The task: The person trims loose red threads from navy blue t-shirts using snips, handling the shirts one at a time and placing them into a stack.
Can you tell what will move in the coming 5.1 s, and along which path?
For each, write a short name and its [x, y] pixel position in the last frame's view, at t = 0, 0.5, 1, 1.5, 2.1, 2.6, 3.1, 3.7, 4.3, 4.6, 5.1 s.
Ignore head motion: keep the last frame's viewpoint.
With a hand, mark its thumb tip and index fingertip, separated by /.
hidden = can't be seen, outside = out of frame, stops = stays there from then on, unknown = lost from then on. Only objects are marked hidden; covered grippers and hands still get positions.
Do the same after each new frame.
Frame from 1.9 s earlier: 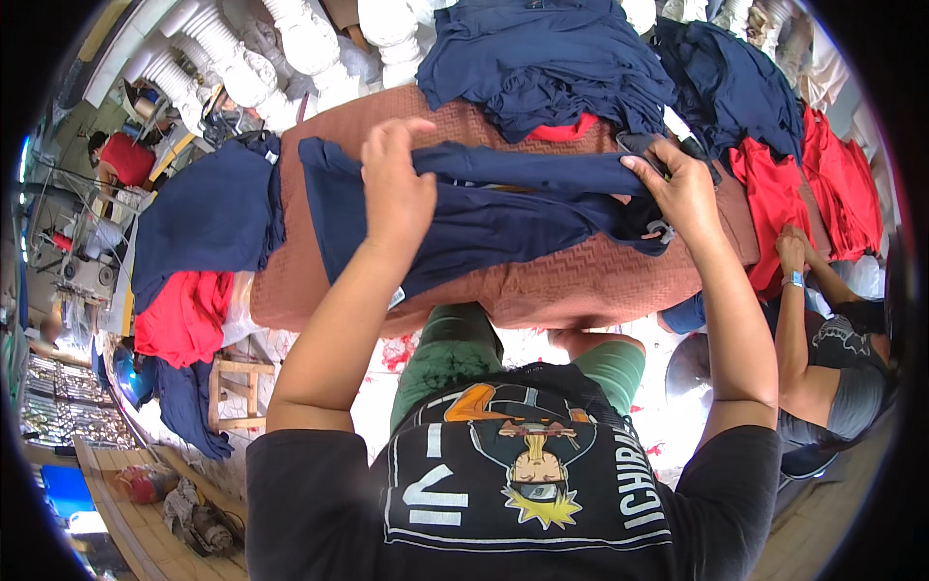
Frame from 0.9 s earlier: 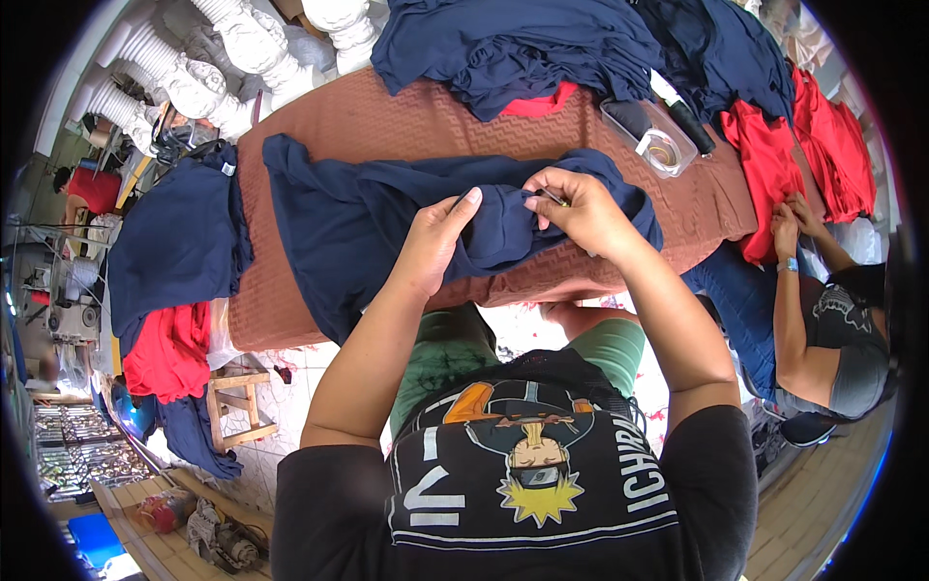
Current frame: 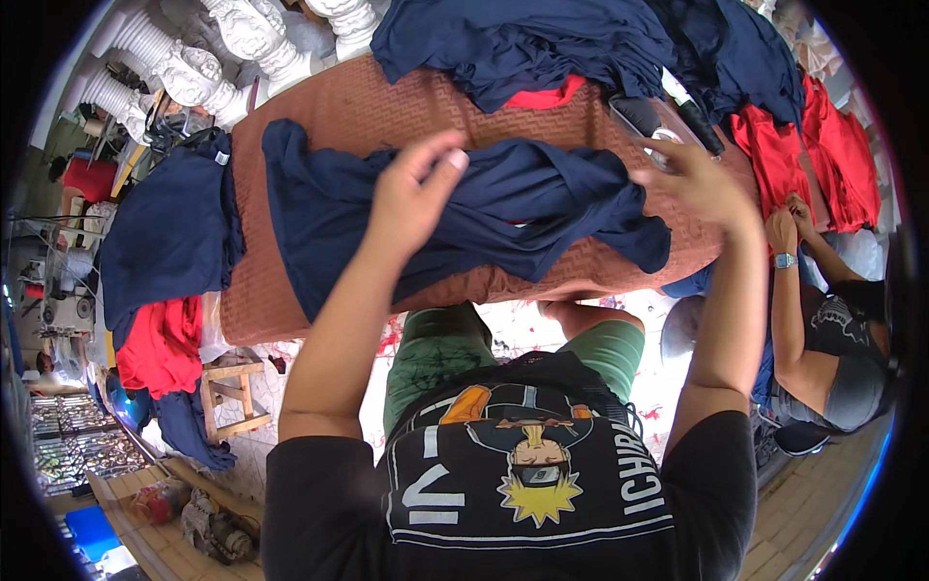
navy blue sleeveless t-shirt: [457, 215] [497, 141] [487, 193] [460, 201] [466, 197] [468, 196] [463, 199] [465, 198] [473, 179] [472, 183] [484, 182]
yellow-handled thread snips: [665, 163] [718, 56] [689, 209] [606, 188] [577, 225] [593, 224] [580, 232] [587, 229] [554, 226] [547, 226] [542, 216]
left hand: [464, 167]/[459, 145] [401, 26]/[376, 24] [499, 172]/[499, 156] [507, 216]/[520, 190] [531, 220]/[537, 193] [547, 225]/[547, 212] [534, 215]/[527, 218] [549, 233]/[544, 218] [535, 238]/[535, 225] [526, 235]/[529, 227] [522, 229]/[519, 226]
right hand: [640, 180]/[647, 148] [689, 60]/[685, 31] [676, 221]/[659, 196] [568, 186]/[570, 176] [542, 226]/[550, 210] [559, 212]/[564, 214] [556, 232]/[554, 227] [550, 234]/[552, 232] [545, 235]/[552, 226] [538, 236]/[542, 231] [527, 224]/[528, 211]

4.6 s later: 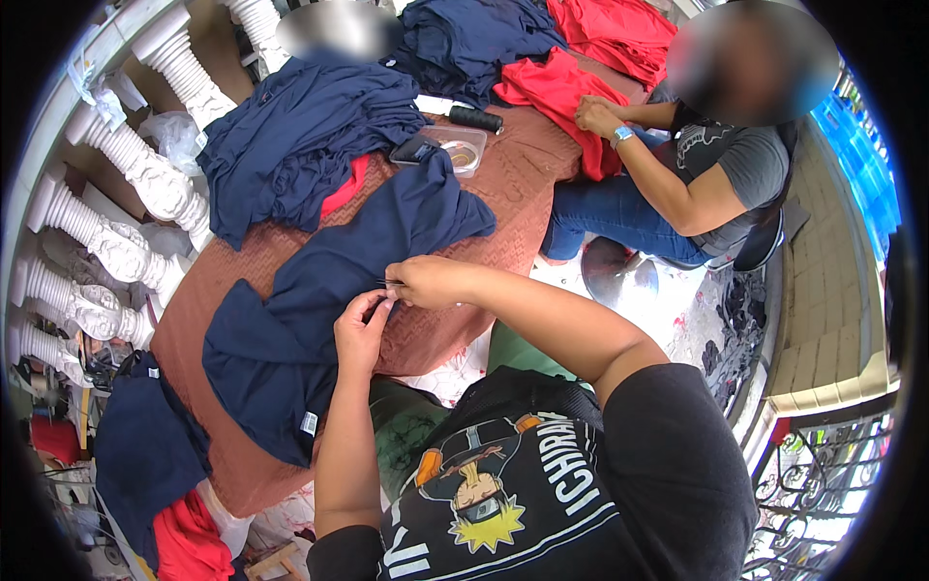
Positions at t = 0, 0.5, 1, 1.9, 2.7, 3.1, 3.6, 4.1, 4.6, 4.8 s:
navy blue sleeveless t-shirt: [327, 290] [336, 284] [327, 311] [329, 317] [333, 307] [329, 307] [329, 307] [325, 303] [331, 298] [329, 307]
yellow-handled thread snips: [395, 283] [391, 279] [423, 267] [430, 279] [421, 285] [436, 253] [497, 232] [521, 136] [504, 166] [509, 154]
left hand: [387, 301]/[387, 294] [380, 298]/[379, 298] [405, 299]/[404, 304] [405, 296]/[403, 306] [389, 290]/[395, 297] [375, 337]/[387, 348] [742, 478]/[741, 464] [424, 320]/[414, 299] [234, 304]/[217, 292] [320, 284]/[304, 278]
right hand: [392, 295]/[395, 289] [383, 292]/[380, 283] [422, 285]/[410, 271] [424, 300]/[426, 290] [416, 301]/[420, 290] [428, 277]/[433, 262] [489, 246]/[493, 237] [506, 159]/[500, 156] [501, 166]/[488, 162] [502, 165]/[491, 161]

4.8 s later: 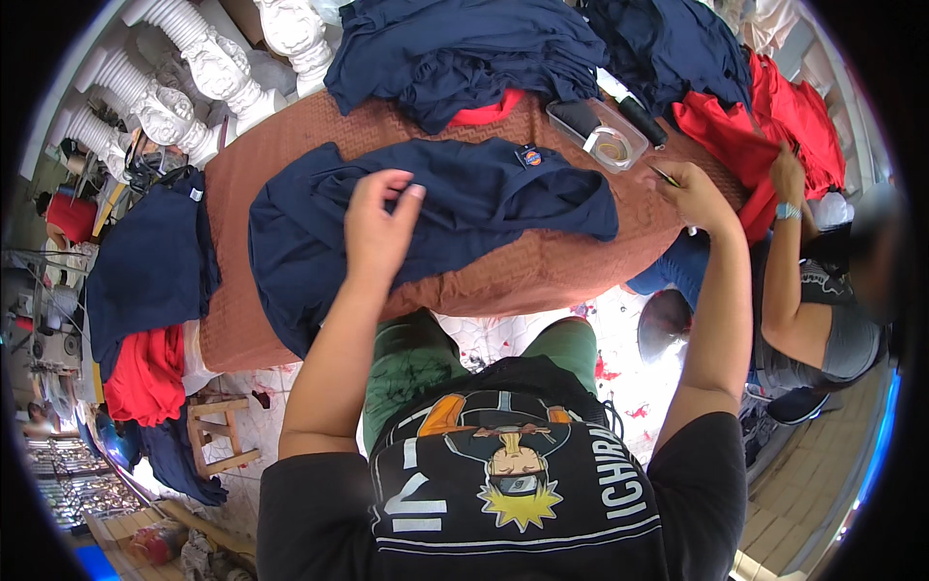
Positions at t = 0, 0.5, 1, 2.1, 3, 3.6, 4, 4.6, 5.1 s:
navy blue sleeveless t-shirt: [414, 218] [434, 209] [444, 189] [431, 213] [404, 201] [368, 233] [394, 222] [419, 220] [411, 227]
yellow-handled thread snips: [666, 177] [636, 185] [617, 202] [602, 233] [637, 136] [639, 168] [570, 179] [576, 199] [527, 225]
left hand: [418, 191]/[404, 176] [424, 148]/[415, 118] outside [564, 221]/[558, 204] [256, 117]/[238, 113] outside [503, 258]/[495, 219] [434, 227]/[434, 207] [493, 236]/[491, 228]
right hand: [655, 183]/[646, 172] [617, 184]/[617, 181] [598, 200]/[601, 192] [578, 226]/[580, 213] [601, 119]/[603, 108] [619, 164]/[611, 152] [559, 182]/[562, 163] [544, 202]/[546, 195] [511, 230]/[514, 210]

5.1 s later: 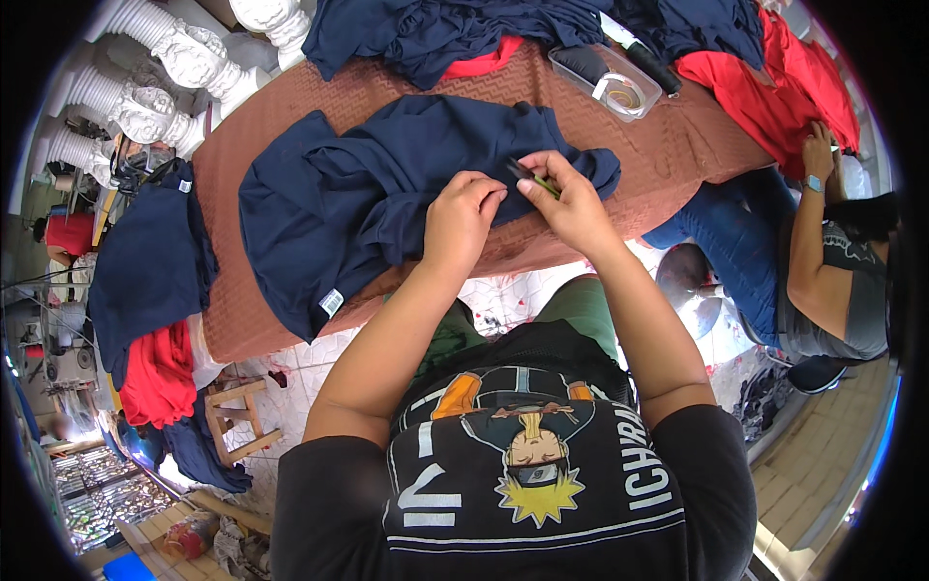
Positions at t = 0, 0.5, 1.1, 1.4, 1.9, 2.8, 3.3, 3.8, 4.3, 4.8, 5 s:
navy blue sleeveless t-shirt: [406, 192] [410, 190] [361, 199] [353, 209] [235, 99] [393, 163] [394, 177] [399, 185] [404, 183] stops
yellow-handled thread snips: [537, 180] [529, 201] [622, 162] [643, 160] hidden [451, 164] [563, 140] [568, 150] [520, 198] [535, 194] [525, 201]
left hand: [501, 194]/[498, 185] [491, 184]/[488, 183] [392, 233]/[360, 215] [381, 240]/[387, 216] unknown
right hand: [520, 186]/[522, 165] [520, 204]/[520, 189] [590, 169]/[600, 146] [609, 159]/[617, 157] outside [422, 169]/[416, 152] [517, 146]/[523, 156] [524, 146]/[525, 126] [509, 201]/[499, 180] [524, 196]/[527, 172] [521, 208]/[521, 190]

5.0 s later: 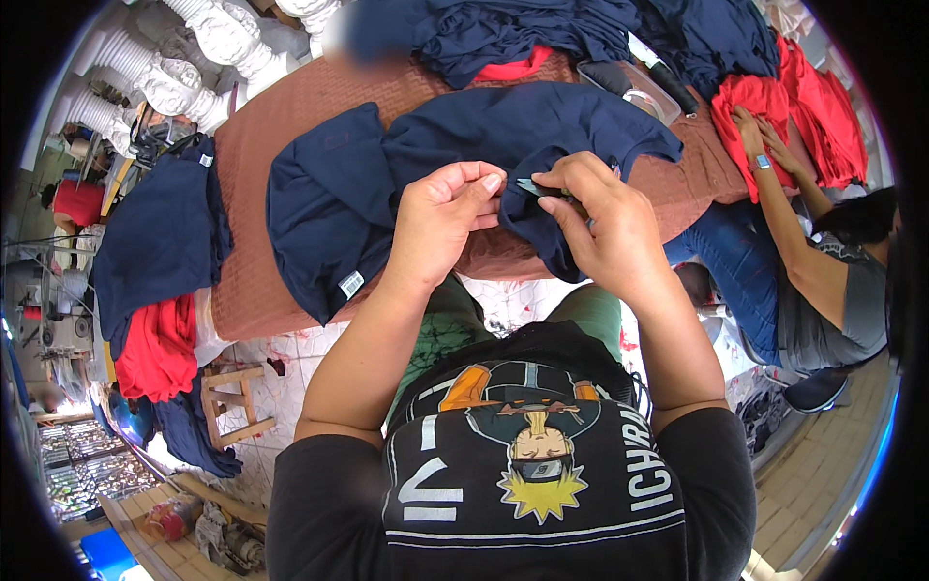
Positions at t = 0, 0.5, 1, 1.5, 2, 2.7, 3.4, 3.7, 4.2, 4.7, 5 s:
navy blue sleeveless t-shirt: [450, 164] [450, 165] [462, 171] [463, 160] [459, 161] [457, 163] [453, 162] [455, 174] [460, 170] [452, 166] [485, 154]
yellow-handled thread snips: [555, 196] [537, 199] [619, 206] [576, 194] [604, 171] [561, 196] [539, 189] [613, 170] [580, 156] [550, 196] [595, 196]
left hand: [495, 174]/[503, 175] [498, 175]/[506, 174] [381, 312]/[388, 327] [463, 178]/[464, 164] [476, 172]/[477, 168] [479, 165]/[477, 172] [493, 212]/[481, 236] [512, 238]/[488, 218] [507, 213]/[516, 173] [509, 198]/[495, 148] [451, 145]/[457, 118]
right hand: [551, 203]/[552, 186] [536, 206]/[538, 187] [570, 218]/[593, 187] [542, 189]/[546, 172] [560, 167]/[562, 171] [536, 202]/[534, 177] [513, 184]/[516, 167] [573, 170]/[570, 139] [548, 153]/[546, 141] [523, 195]/[520, 176] [541, 220]/[550, 208]

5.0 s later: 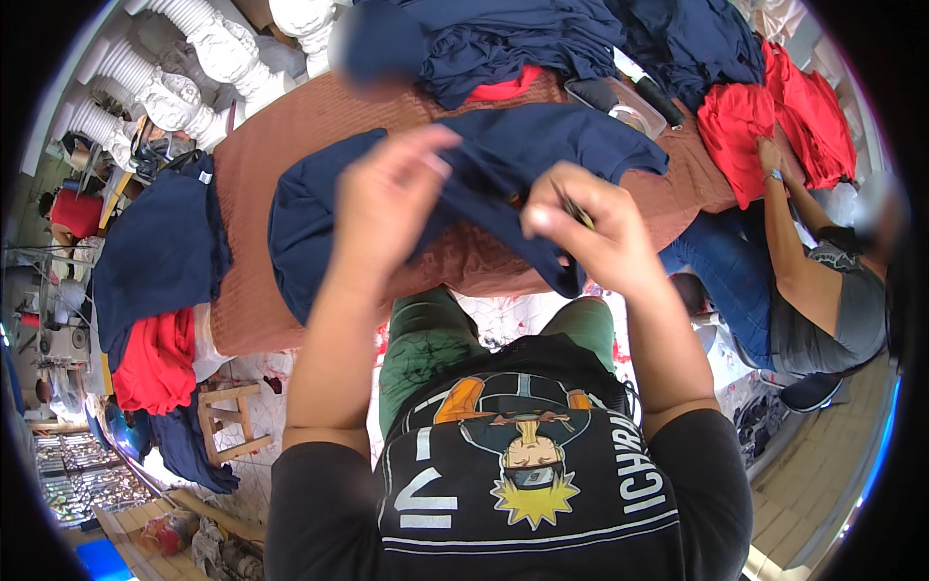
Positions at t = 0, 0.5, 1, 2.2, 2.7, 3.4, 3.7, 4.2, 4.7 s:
navy blue sleeveless t-shirt: [472, 174] [429, 190] [418, 187] [384, 150] [234, 162] [76, 215] [176, 237] [162, 231] [162, 231]
yellow-handled thread snips: [576, 211] [613, 200] [629, 196] [615, 168] stops
left hand: [440, 166]/[445, 140] [350, 177]/[338, 152] [372, 231]/[355, 238] [333, 211]/[321, 232] [30, 250]/[39, 231] [24, 338]/[29, 330] [109, 286]/[104, 298] [378, 110]/[380, 99] [361, 29]/[339, 27]
right hand: [527, 235]/[535, 224] [685, 494]/[652, 500] [611, 205]/[625, 203] [508, 166]/[527, 182] outside [135, 101]/[144, 94] [307, 328]/[296, 309] [521, 361]/[510, 356] [507, 385]/[499, 384]

